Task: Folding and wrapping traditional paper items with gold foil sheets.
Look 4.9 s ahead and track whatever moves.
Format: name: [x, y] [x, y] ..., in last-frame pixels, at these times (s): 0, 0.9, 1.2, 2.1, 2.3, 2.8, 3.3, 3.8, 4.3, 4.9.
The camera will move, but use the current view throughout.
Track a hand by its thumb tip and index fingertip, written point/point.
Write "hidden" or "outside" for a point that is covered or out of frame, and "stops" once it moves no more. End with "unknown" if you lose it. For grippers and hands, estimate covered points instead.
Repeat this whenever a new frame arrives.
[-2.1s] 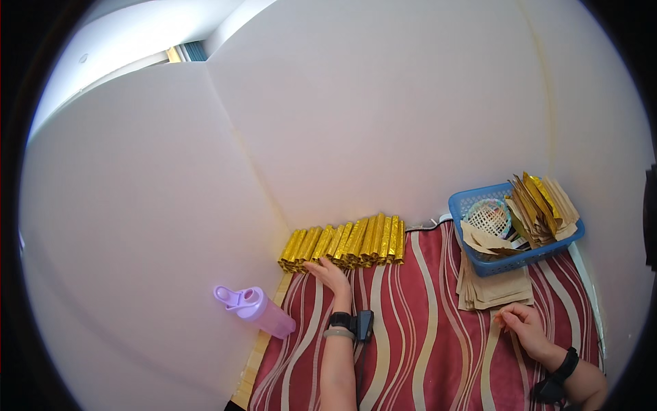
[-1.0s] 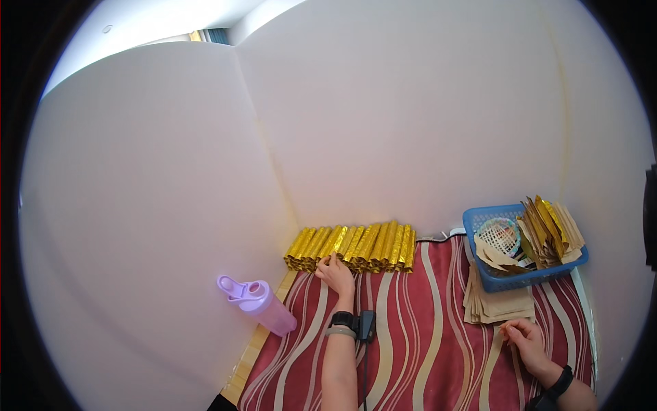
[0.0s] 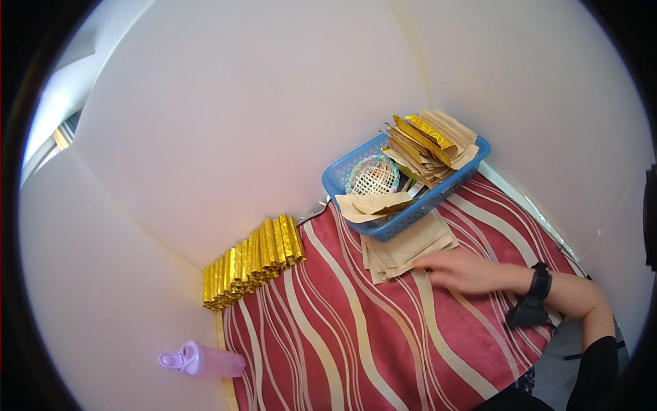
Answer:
tan paper sheet with gold foil backing: [409, 248] [400, 248] [399, 246] [425, 305] [423, 299] [418, 307] [419, 304] [419, 306] [423, 310] [440, 324]
right hand: [429, 286]/[415, 270] [416, 251]/[408, 238] [418, 245]/[418, 237] [437, 339]/[439, 334] [433, 343]/[434, 333] [455, 301]/[444, 292] [453, 308]/[451, 302] [450, 308]/[450, 290] [462, 351]/[441, 308] [456, 385]/[463, 359]

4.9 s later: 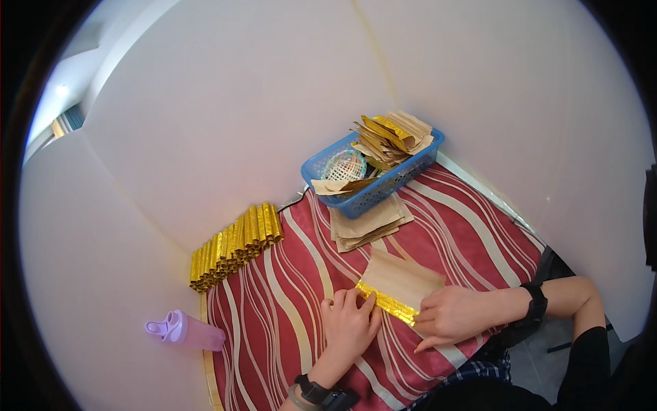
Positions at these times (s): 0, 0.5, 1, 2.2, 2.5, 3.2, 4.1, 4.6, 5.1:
tan paper sheet with gold foil backing: [399, 287] [422, 296] [395, 300] [396, 278] [394, 280] [389, 280] [382, 280] [382, 281] [377, 278]
left hand: [376, 310]/[375, 296] [400, 323]/[403, 309] [369, 306]/[372, 297] [381, 306]/[377, 283] [378, 310]/[378, 282] [367, 308]/[385, 291] [376, 306]/[373, 285] [392, 330]/[384, 319] [378, 323]/[379, 312]
right hand: [421, 350]/[427, 325] [413, 306]/[395, 288] [420, 312]/[404, 270] [417, 281]/[411, 261] [416, 281]/[404, 253] [412, 283]/[404, 248] [399, 285]/[388, 263] [415, 312]/[409, 291] [417, 300]/[411, 294]

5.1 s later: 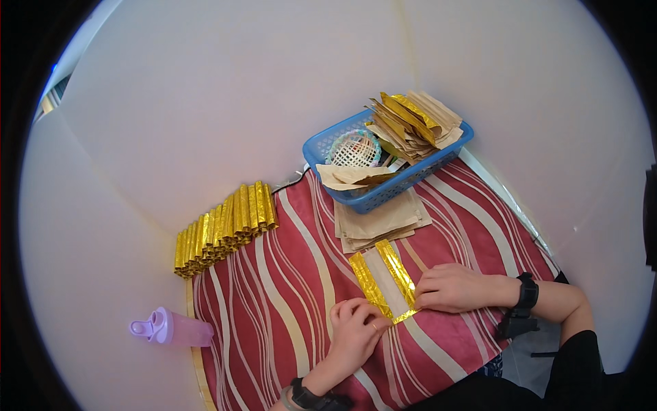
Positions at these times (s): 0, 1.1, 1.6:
tan paper sheet with gold foil backing: [385, 283] [396, 303] [396, 303]
left hand: [381, 330]/[383, 320] [377, 281]/[374, 269] [374, 308]/[372, 283]
right hand: [426, 311]/[420, 304] [402, 273]/[394, 265] [414, 301]/[400, 273]

